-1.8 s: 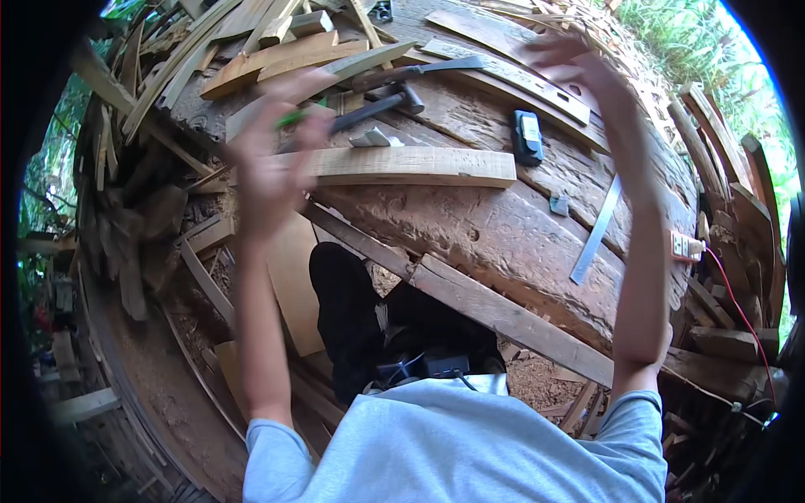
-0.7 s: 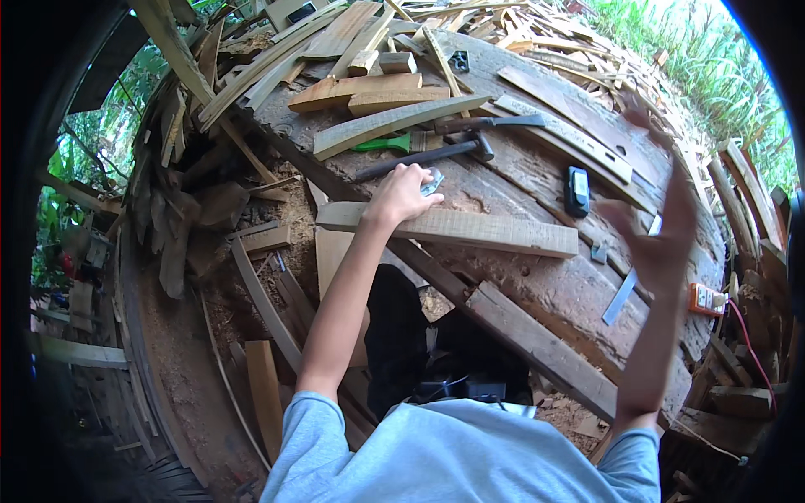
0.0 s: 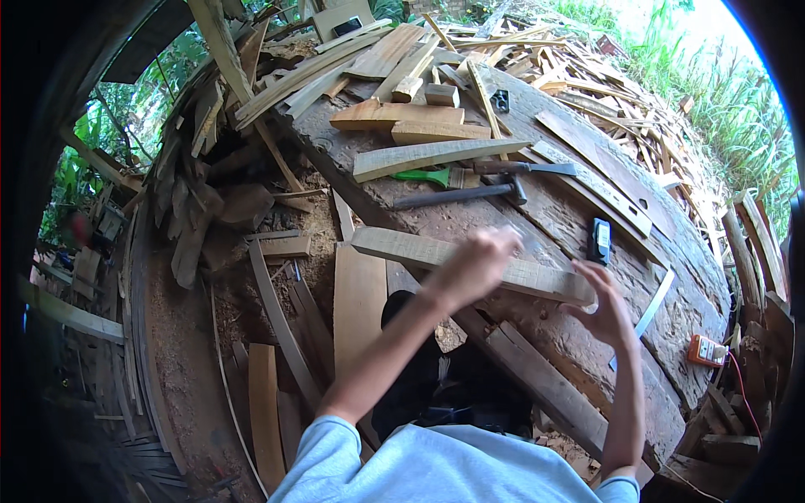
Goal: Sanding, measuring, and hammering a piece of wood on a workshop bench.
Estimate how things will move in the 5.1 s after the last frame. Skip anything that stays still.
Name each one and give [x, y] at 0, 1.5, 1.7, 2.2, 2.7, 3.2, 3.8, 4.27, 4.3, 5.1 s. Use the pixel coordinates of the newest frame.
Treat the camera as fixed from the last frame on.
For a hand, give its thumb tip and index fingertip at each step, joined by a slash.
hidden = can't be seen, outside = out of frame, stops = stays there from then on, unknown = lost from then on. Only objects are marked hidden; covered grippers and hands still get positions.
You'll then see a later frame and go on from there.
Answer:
folded grey sandpaper: [509, 241] [412, 228] [553, 274] [521, 258] [452, 230] [395, 214] [402, 214] [582, 294] [578, 293] [491, 241]
left hand: [508, 251]/[514, 244] [416, 232]/[419, 224] [541, 280]/[547, 274] [516, 270]/[522, 263] [453, 237]/[456, 232] [389, 219]/[393, 220] [398, 222]/[401, 217] [572, 296]/[576, 290] [571, 295]/[574, 290] [485, 248]/[488, 247]
right hand: [566, 308]/[575, 261] [552, 302]/[568, 272] [552, 300]/[567, 270] [549, 299]/[568, 270] [548, 300]/[565, 272] [551, 303]/[567, 275] [551, 305]/[567, 277] stops

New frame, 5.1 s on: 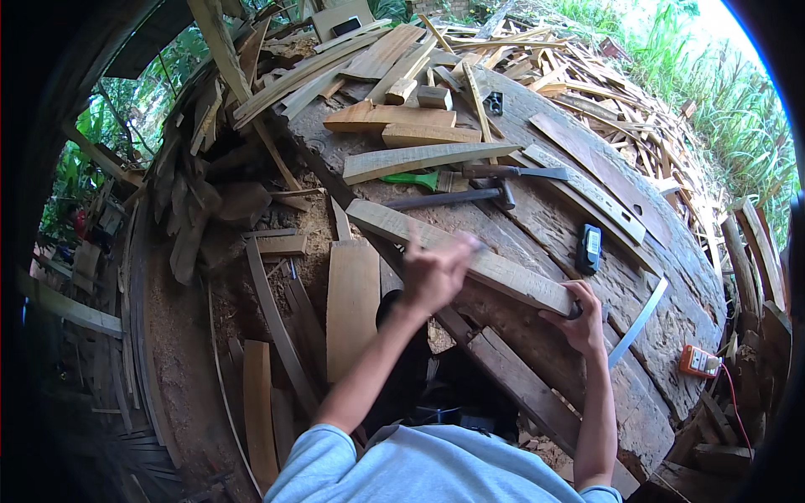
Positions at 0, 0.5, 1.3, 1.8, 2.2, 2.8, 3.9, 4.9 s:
long pale squared wooden bar: [468, 258] [462, 253] [479, 260] [489, 260] [484, 254] [472, 256] [479, 266] [469, 266]
folded grey sandpaper: [475, 246] [552, 293] [459, 234] [536, 276] [397, 225] [472, 250] [534, 280] [532, 294]
small black and blue device: [589, 248] [589, 248] [589, 248] [606, 250] [687, 280] [679, 297] stops
left hand: [470, 252]/[474, 251] [535, 295]/[538, 291] [452, 240]/[455, 232] [528, 282]/[532, 276] [393, 233]/[397, 218] [466, 259]/[468, 252] [533, 284]/[534, 283] [543, 317]/[536, 286]
right hand: [543, 315]/[559, 288] [543, 313]/[558, 287] [561, 314]/[575, 288] [600, 264]/[610, 237] [673, 290]/[688, 284] [555, 297]/[559, 268] [581, 320]/[589, 286] [557, 317]/[560, 279]

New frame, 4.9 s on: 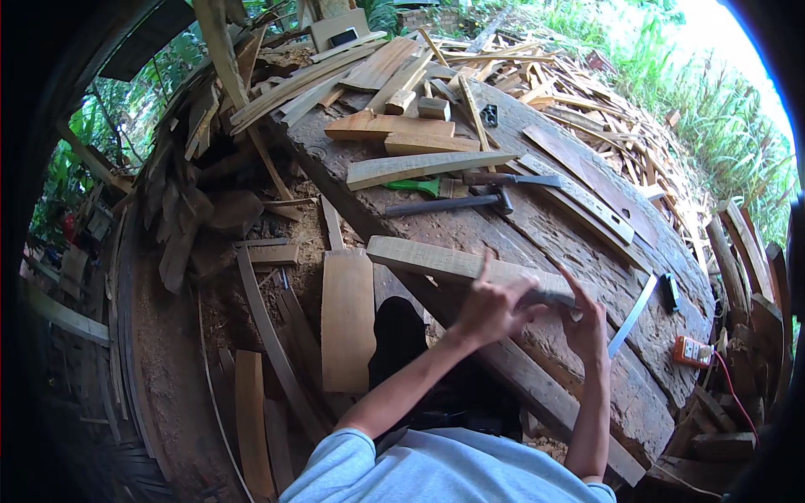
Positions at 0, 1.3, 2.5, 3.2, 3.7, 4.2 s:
long pale squared wooden bar: [472, 268] [524, 269] stops
folded grey sandpaper: [533, 292] [512, 255] [485, 256] [533, 260] [498, 274] [463, 269]
left hand: [545, 312]/[536, 284] [458, 290]/[439, 264] [467, 288]/[446, 261] [459, 287]/[435, 263] stops
right hand: [556, 313]/[558, 277] [519, 284]/[513, 257] [501, 281]/[488, 265] [545, 275]/[532, 263] [522, 297]/[508, 280] [482, 294]/[464, 278]

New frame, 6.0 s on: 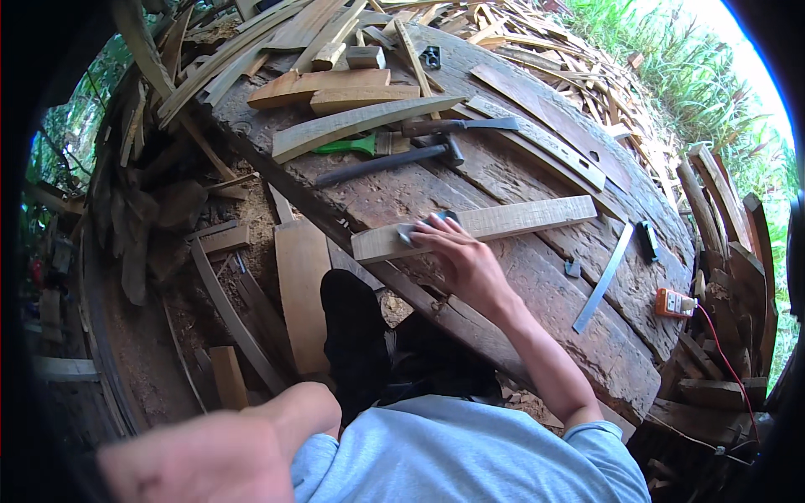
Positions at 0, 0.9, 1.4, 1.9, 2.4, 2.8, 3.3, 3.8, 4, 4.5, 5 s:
folded grey sandpaper: [428, 226] [572, 201] [542, 207] [486, 215] [441, 229] [529, 206] [572, 201] [534, 206] [517, 207] [573, 201] [541, 207]
right hand: [447, 253]/[422, 235] [567, 208]/[556, 192] [549, 219]/[535, 205] [504, 233]/[484, 218] [465, 254]/[440, 242] [534, 211]/[517, 199] [568, 202]/[558, 193] [540, 215]/[525, 202] [522, 222]/[508, 207] [572, 209]/[562, 192] [548, 215]/[535, 199]

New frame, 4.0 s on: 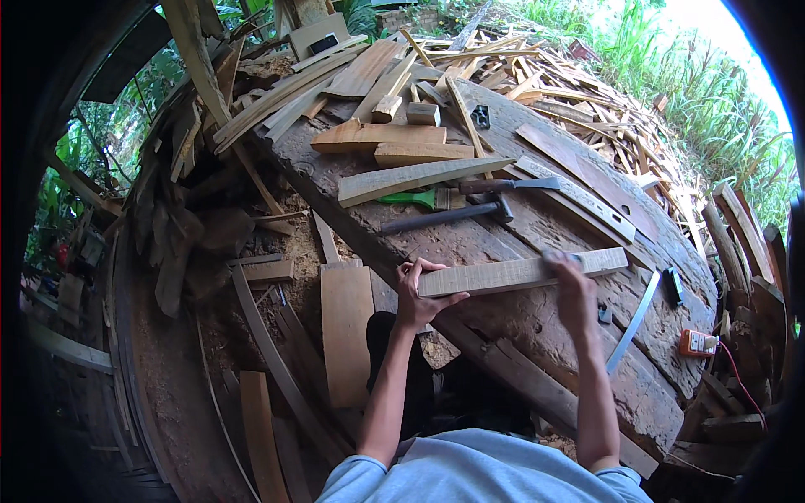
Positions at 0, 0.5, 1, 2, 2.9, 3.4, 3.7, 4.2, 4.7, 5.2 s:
folded grey sandpaper: [558, 260] [607, 253] [579, 260] [463, 268] [483, 272] [450, 274] [562, 260] [465, 277] [473, 278] [517, 255]
right hand: [562, 274]/[550, 260] [605, 260]/[597, 245] [584, 267]/[574, 253] [479, 295]/[456, 277] [504, 295]/[478, 279] [465, 304]/[447, 283] [571, 272]/[553, 253] [477, 311]/[457, 287] [488, 309]/[463, 290] [525, 273]/[508, 257]

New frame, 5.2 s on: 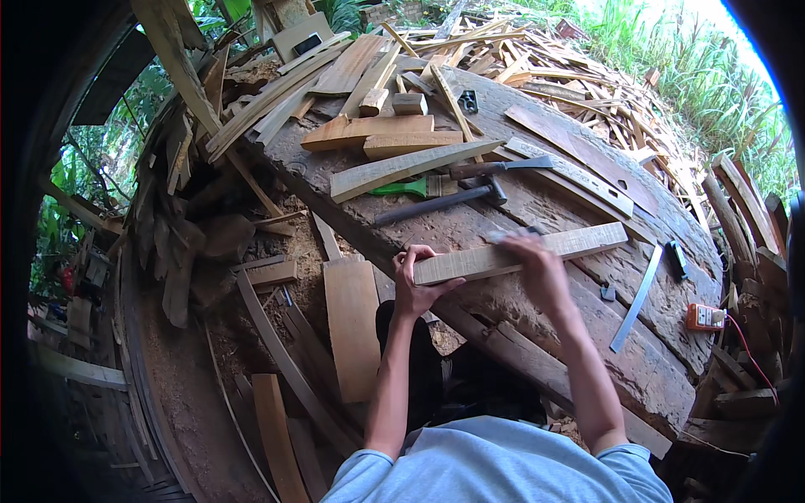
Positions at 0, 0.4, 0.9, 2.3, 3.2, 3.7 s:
folded grey sandpaper: [513, 236] [599, 232] [487, 253] [578, 233] [456, 258] [560, 234]
right hand: [522, 255]/[504, 239] [601, 242]/[587, 224] [507, 272]/[484, 260] [580, 245]/[565, 225] [472, 288]/[448, 273] [566, 248]/[547, 231]

